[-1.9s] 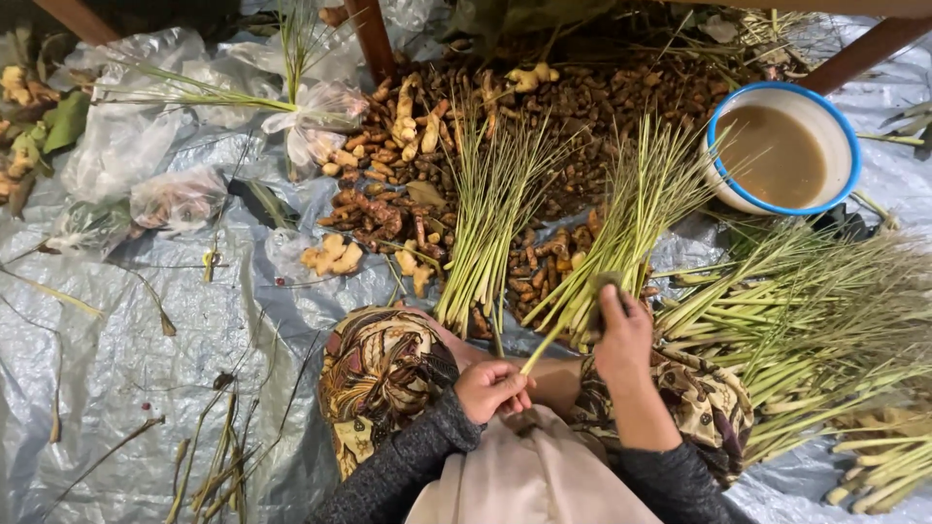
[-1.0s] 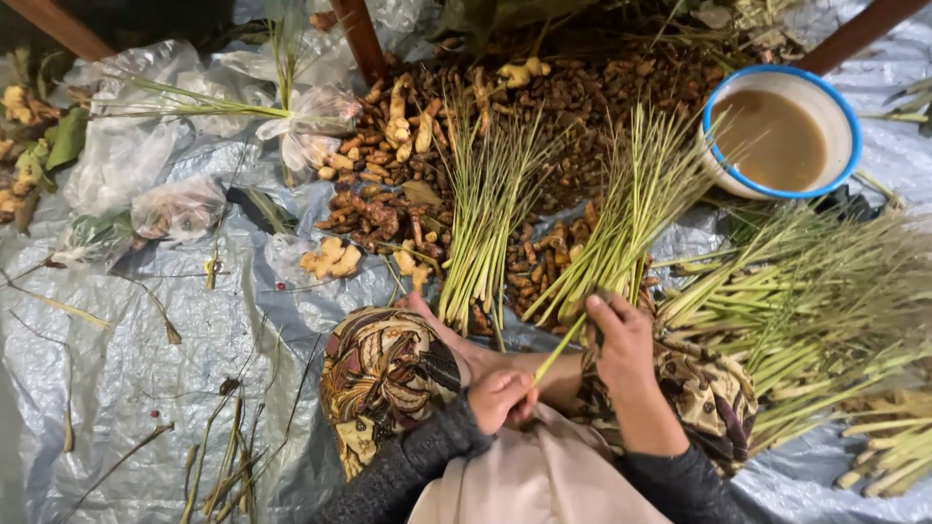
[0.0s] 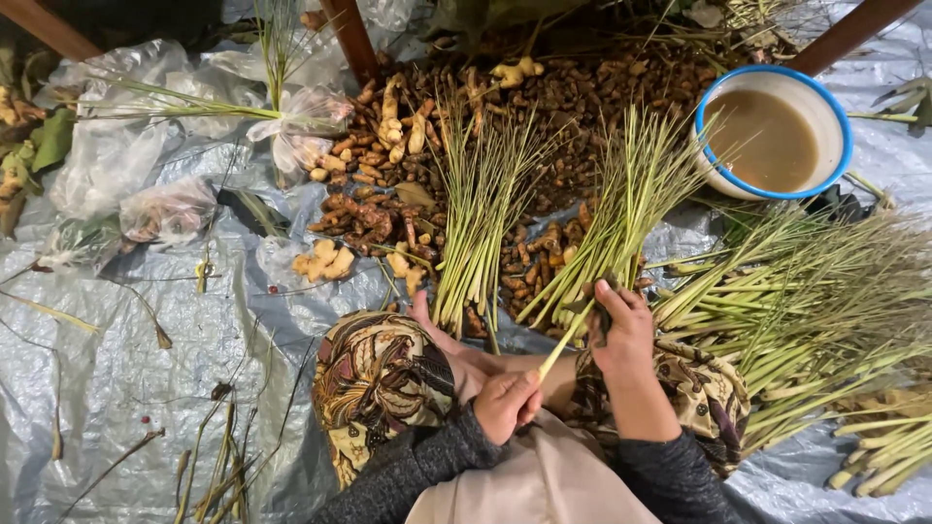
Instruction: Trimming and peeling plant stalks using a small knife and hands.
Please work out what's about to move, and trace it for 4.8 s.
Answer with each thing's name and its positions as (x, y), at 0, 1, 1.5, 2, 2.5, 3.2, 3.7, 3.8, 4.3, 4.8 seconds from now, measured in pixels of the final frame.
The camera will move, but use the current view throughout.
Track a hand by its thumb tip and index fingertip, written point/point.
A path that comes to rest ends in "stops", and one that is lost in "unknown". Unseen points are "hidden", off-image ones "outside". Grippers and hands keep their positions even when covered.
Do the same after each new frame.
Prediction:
small dark green scouring pad: (601, 298) (592, 306) (535, 340) (534, 345) (573, 328) (616, 314) (596, 332) (622, 313) (562, 336) (626, 259)
lemongrass stalk: (606, 284) (597, 294) (528, 323) (469, 250) (525, 228) (636, 300) (621, 295) (630, 298) (591, 295) (599, 256)
left hand: (538, 370)/(538, 409) (541, 390)/(535, 424) (538, 302)/(524, 312) (465, 232)/(478, 245) (531, 307)/(532, 319) (542, 366)/(548, 378) (552, 366)/(546, 396) (557, 383)/(550, 411) (550, 367)/(531, 379) (549, 321)/(540, 309)
right hand: (601, 283)/(607, 292) (584, 294)/(585, 299) (519, 341)/(521, 345) (527, 360)/(524, 356) (584, 330)/(572, 340) (622, 302)/(612, 299) (590, 312)/(578, 323) (621, 296)/(614, 296) (547, 340)/(553, 347) (598, 269)/(623, 268)

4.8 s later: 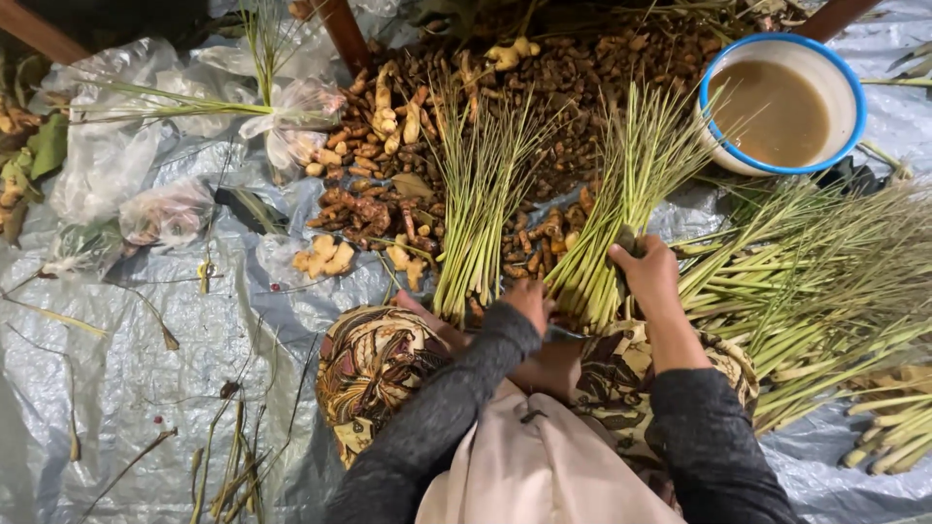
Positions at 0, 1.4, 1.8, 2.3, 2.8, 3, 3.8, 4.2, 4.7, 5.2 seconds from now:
small dark green scouring pad: (628, 243) (643, 248) (656, 250) (599, 274) (527, 294) (565, 277) (575, 274) (529, 315) (574, 279) (548, 291)
lemongrass stalk: hidden hidden hidden (511, 209) (565, 258) (578, 246) (586, 275) (564, 256) (586, 268) (577, 256)
left hand: (552, 308)/(541, 297) (496, 263)/(485, 270) (459, 276)/(461, 286) (506, 271)/(503, 268) (517, 315)/(513, 327) (520, 317)/(523, 343) (534, 336)/(542, 362) (517, 328)/(533, 355) (530, 351)/(528, 384) (522, 326)/(521, 359)
right hand: (599, 254)/(625, 252) (617, 245)/(649, 246) (645, 244)/(662, 248) (618, 256)/(605, 263) (539, 290)/(547, 292) (582, 259)/(580, 270) (585, 266)/(590, 276) (541, 316)/(543, 307) (591, 272)/(593, 276) (570, 290)/(568, 293)

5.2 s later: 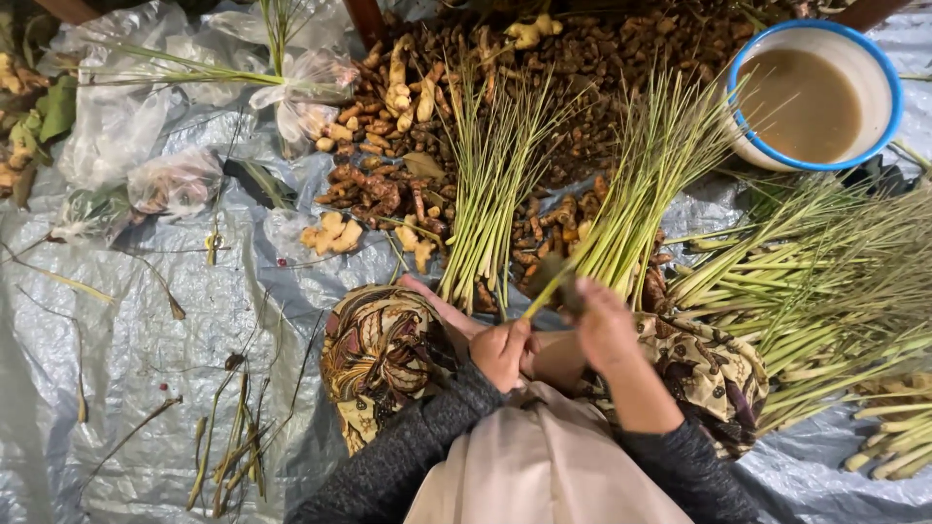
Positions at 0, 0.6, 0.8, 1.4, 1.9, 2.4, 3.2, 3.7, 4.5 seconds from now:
small dark green scouring pad: (558, 282) (569, 284) (609, 266) (534, 307) (612, 257) (523, 321) (650, 249) (521, 331) (612, 263)
lemongrass stalk: (590, 247) (592, 258) (610, 266) (579, 267) (619, 273) (577, 266) (625, 290) (577, 274) (620, 279)
left hand: (530, 317)/(526, 350) (524, 330)/(520, 371) (531, 344)/(526, 384) (512, 321)/(520, 333) (530, 345)/(532, 376) (519, 330)/(506, 352) (517, 364)/(511, 400) (519, 339)/(521, 353) (536, 354)/(531, 354)
right hand: (581, 282)/(578, 285) (581, 279)/(578, 277) (621, 259)/(622, 263) (537, 305)/(546, 311) (617, 256)/(626, 266) (523, 326)/(526, 319) (656, 257)/(658, 260) (531, 332)/(529, 327) (618, 267)/(624, 274)

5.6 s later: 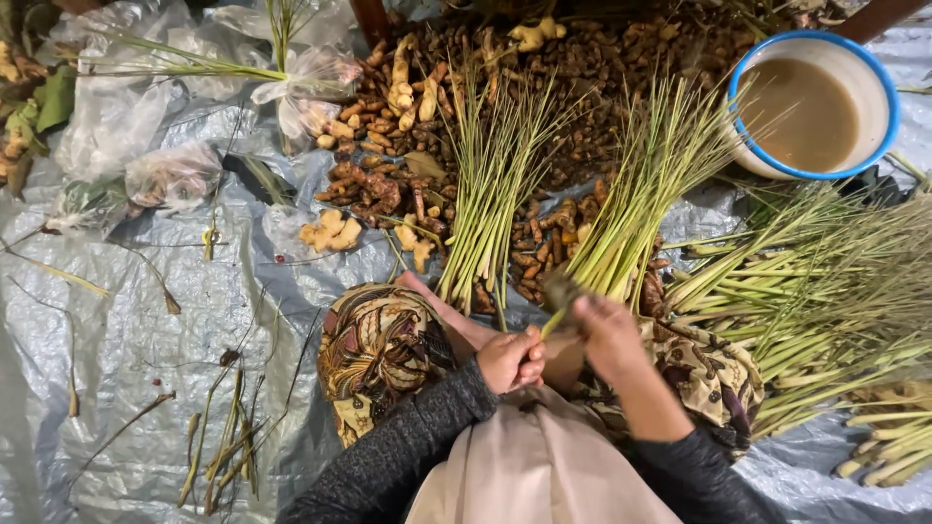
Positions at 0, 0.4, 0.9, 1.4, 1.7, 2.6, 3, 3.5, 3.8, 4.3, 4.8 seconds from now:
small dark green scouring pad: (562, 295) (541, 309) (605, 245) (647, 251) (671, 231) (594, 285) (552, 297) (607, 302) (555, 297) (616, 282) (654, 274)
lemongrass stalk: (599, 262) (580, 268) (611, 260) hidden hidden hidden hidden hidden hidden hidden hidden
lemongrass stalk: hidden hidden hidden hidden hidden (487, 191) (582, 245) (629, 278) (599, 263) (633, 276) (645, 288)
left hand: (537, 325)/(536, 354) (536, 323)/(533, 342) (549, 327)/(551, 361) (477, 269)/(467, 274) (471, 252)/(459, 255) (479, 246)/(466, 261) (535, 312)/(534, 309) (538, 340)/(536, 362) (535, 323)/(537, 338) (552, 356)/(545, 373) (536, 358)/(538, 349)
right hand: (568, 299)/(571, 306) (546, 309)/(551, 319) (615, 248)/(620, 260) (638, 255)/(688, 231) (679, 238)/(689, 218) (610, 286)/(605, 282) (549, 331)/(561, 310) (602, 291)/(600, 286) (553, 301)/(542, 284) (589, 299)/(592, 282) (654, 277)/(653, 276)

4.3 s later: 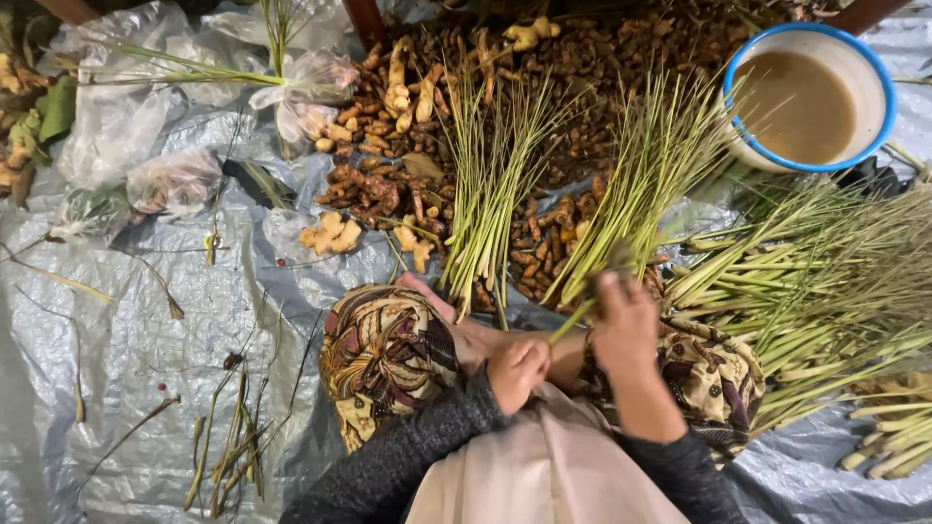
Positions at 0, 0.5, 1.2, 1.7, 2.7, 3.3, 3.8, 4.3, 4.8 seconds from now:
small dark green scouring pad: (612, 277) (649, 268) (627, 268) (576, 309) (563, 311) (612, 281) (646, 277) (612, 285) (589, 296)
lemongrass stalk: (629, 271) (641, 282) (624, 278) (600, 270) (583, 261) (620, 268) (630, 286) (624, 272) (595, 279)
left hand: (550, 352)/(544, 369) (535, 354)/(537, 346) (553, 353)/(552, 382) (550, 341)/(556, 362) (549, 328)/(537, 350) (539, 347)/(540, 379) (532, 353)/(524, 390) (535, 348)/(532, 346) (532, 377)/(529, 407)
right hand: (586, 294)/(589, 277) (650, 270)/(649, 270) (621, 266)/(623, 277) (556, 334)/(566, 327) (558, 312)/(556, 324) (599, 290)/(599, 301) (631, 278)/(631, 276) (583, 288)/(592, 308) (571, 304)/(576, 323)

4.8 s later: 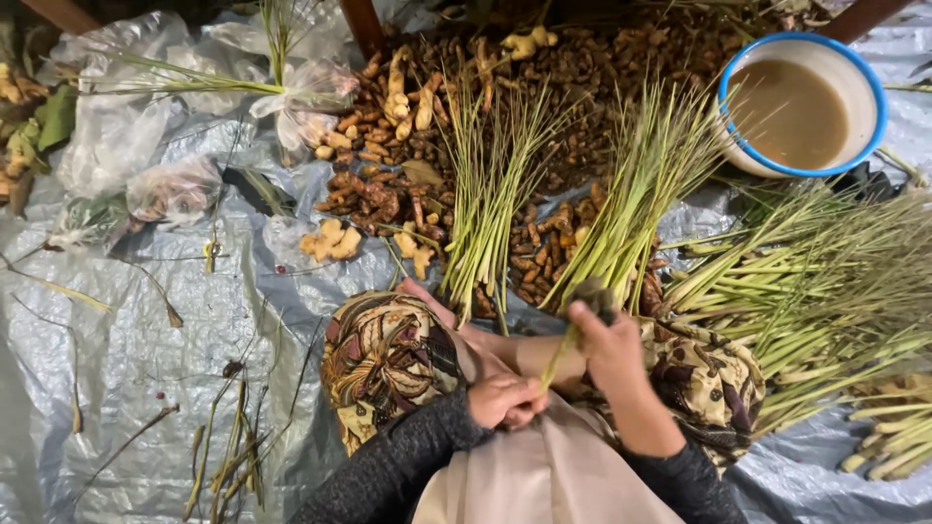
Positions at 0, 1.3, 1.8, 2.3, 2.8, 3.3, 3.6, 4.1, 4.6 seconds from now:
small dark green scouring pad: (591, 301) (641, 263) (653, 259) (598, 289) (545, 296) (643, 234) (553, 302) (629, 274) (575, 301)
small bunch of lemongrass stalks: hidden hidden hidden (503, 180) (541, 227) (582, 254) (562, 231) (603, 266) (557, 254)
left hand: (536, 382)/(533, 412) (498, 253)/(479, 263) (471, 258)/(463, 265) (479, 229)/(479, 247) (528, 316)/(506, 323) (510, 345)/(520, 364) (534, 309)/(527, 334) (540, 337)/(539, 363) (548, 328)/(527, 331)
right hand: (574, 309)/(578, 328) (615, 274)/(659, 272) (637, 261)/(662, 260) (602, 292)/(596, 289) (529, 291)/(530, 304) (649, 223)/(645, 226) (561, 283)/(564, 284) (616, 264)/(626, 275) (554, 304)/(578, 293)

